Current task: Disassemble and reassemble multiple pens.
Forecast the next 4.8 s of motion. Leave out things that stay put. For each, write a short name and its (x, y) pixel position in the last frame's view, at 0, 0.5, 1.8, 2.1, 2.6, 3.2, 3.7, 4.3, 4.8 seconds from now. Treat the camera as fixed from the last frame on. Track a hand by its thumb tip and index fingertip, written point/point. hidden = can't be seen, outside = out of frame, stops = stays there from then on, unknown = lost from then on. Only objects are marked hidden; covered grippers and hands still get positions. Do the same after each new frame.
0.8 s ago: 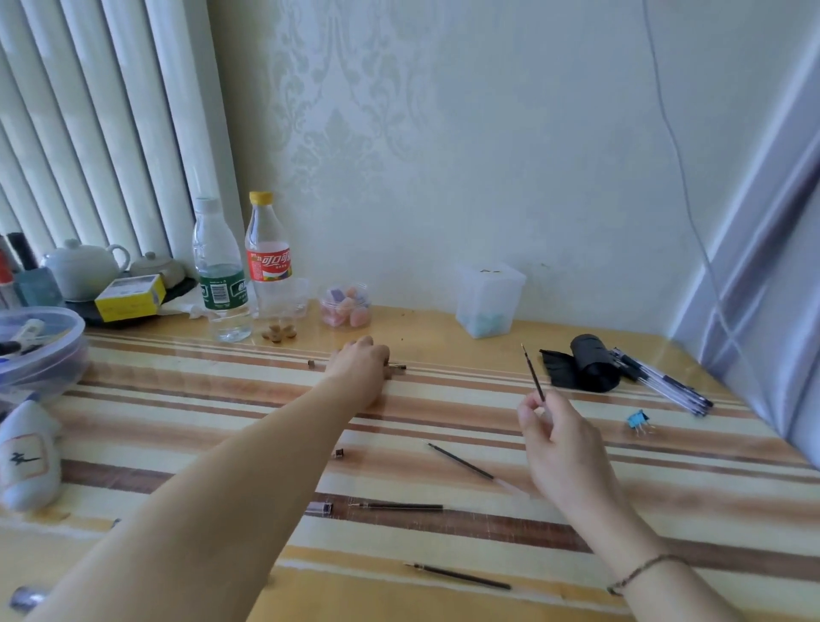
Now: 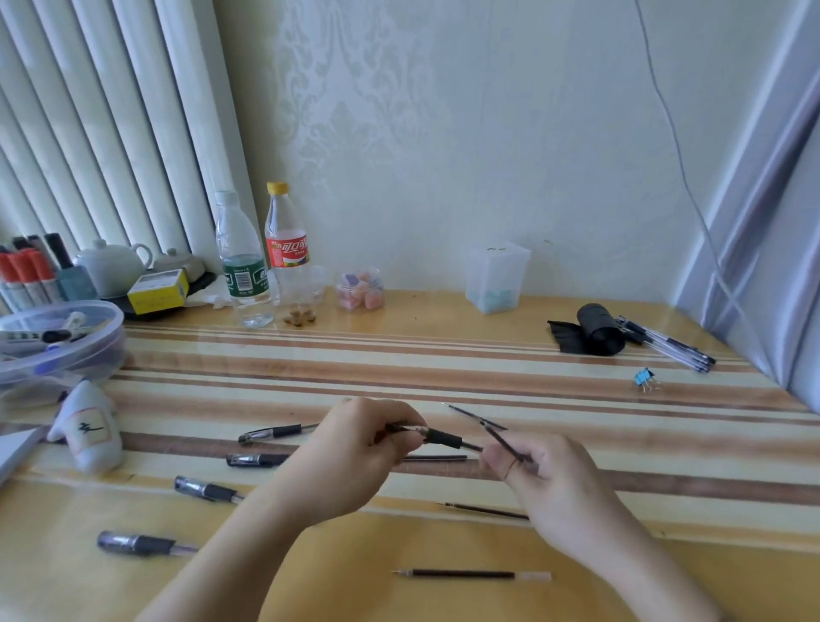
clear pen barrel with black grip: (469, 446) (457, 454) (443, 457) (448, 454) (459, 455) (425, 540) (426, 544) (391, 480) (343, 433)
clear pen cap with black clip: (402, 428) (363, 394) (331, 391) (295, 377) (348, 394) (398, 426) (403, 431) (360, 407) (316, 382)
black ink refill: (510, 449) (509, 447) (499, 450) (504, 456) (511, 449) (540, 411) (542, 426) (423, 397) (352, 356)
black ink refill: hidden hidden hidden (388, 410) (468, 496) (439, 570) (437, 576) (442, 515) (517, 393)
silver pen tip cone: hidden (410, 387) (388, 406) (360, 389) (397, 407) (437, 471) (440, 479) (411, 426) hidden
left hand: (411, 426)/(421, 444) (426, 401)/(382, 415) (389, 399)/(346, 413) (355, 380)/(314, 397) (422, 419)/(366, 427) (463, 469)/(410, 456) (467, 483)/(412, 463) (434, 438)/(363, 435) (388, 392)/(327, 408)
right hand: (484, 441)/(482, 470) (474, 450)/(454, 493) (454, 459)/(452, 479) (468, 456)/(449, 495) (462, 449)/(446, 492) (537, 405)/(510, 432) (552, 404)/(533, 426) (462, 471)/(433, 498) (523, 422)/(510, 408)

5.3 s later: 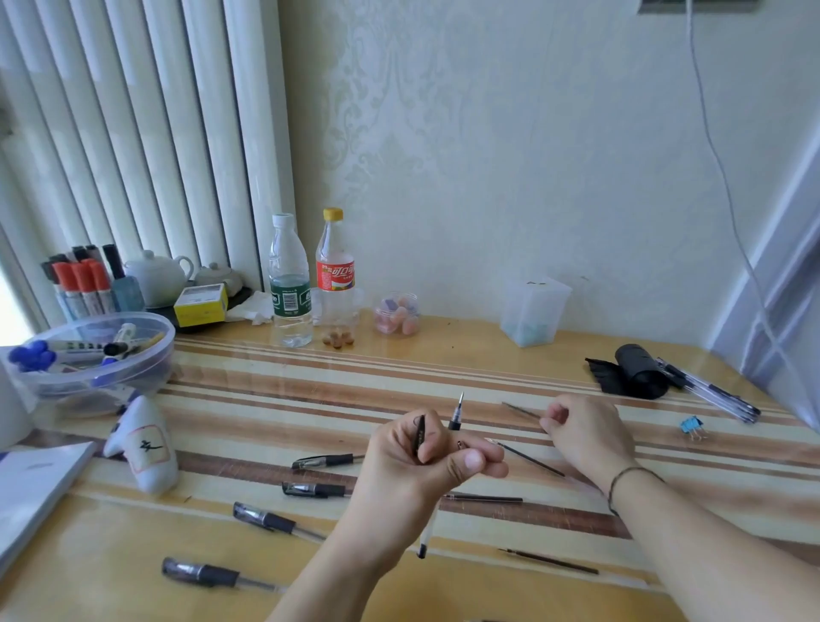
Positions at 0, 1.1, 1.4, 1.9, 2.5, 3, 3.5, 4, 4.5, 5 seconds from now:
clear pen barrel with black grip: (437, 494) (516, 513) (523, 511) (522, 502) (520, 515) (510, 504) (521, 516) (572, 496) (565, 484) (550, 501)
clear pen cap with black clip: (420, 433) (428, 431) (431, 431) (451, 438) (444, 434) (438, 435) (447, 439) (470, 449) (468, 459) (481, 483)
silver pen tip cone: hidden (467, 440) (473, 448) (490, 461) (482, 457) (479, 454) (494, 452) (509, 448) (502, 467) hidden
left hand: (480, 454)/(424, 458) (493, 460)/(452, 466) (490, 454)/(458, 466) (513, 468)/(469, 473) (502, 466)/(459, 468) (504, 464)/(456, 469) (509, 462)/(470, 480) (480, 440)/(477, 450) (489, 462)/(485, 464) (499, 487)/(503, 493)
right hand: (549, 414)/(548, 426) (503, 520)/(491, 495) (507, 517)/(492, 496) (524, 490)/(490, 487) (491, 509)/(492, 515) (511, 496)/(490, 533) (512, 485)/(506, 552) (534, 490)/(540, 479) (543, 487)/(541, 473) (520, 500)/(512, 493)

